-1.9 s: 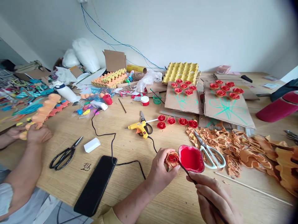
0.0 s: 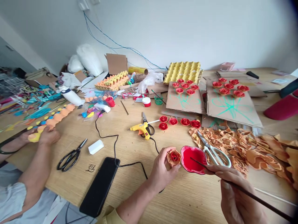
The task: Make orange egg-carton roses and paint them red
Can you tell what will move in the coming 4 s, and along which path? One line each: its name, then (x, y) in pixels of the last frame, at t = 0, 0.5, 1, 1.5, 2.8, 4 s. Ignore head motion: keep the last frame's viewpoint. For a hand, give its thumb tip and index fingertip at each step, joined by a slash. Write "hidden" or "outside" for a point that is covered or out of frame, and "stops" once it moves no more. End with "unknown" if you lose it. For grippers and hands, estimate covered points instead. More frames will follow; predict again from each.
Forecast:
orange egg-carton rose with red center: (174, 157) (181, 164) (182, 165) (182, 166) (178, 159) (180, 162)
long dark paintbrush: (240, 188) (240, 198) (234, 201) (242, 201) (240, 182) (242, 195)
left hand: (178, 165)/(175, 150) (180, 172)/(184, 157) (180, 174)/(186, 158) (181, 175)/(186, 159) (181, 168)/(180, 153) (182, 171)/(182, 156)
right hand: (221, 179)/(215, 176) (216, 183)/(206, 182) (210, 182)/(200, 179) (213, 186)/(205, 184) (217, 175)/(211, 170) (220, 184)/(213, 181)

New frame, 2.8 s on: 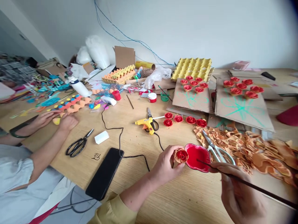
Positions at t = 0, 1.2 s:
long dark paintbrush: (246, 183) (248, 195)
right hand: (221, 174)/(216, 169) (224, 182)/(217, 179)

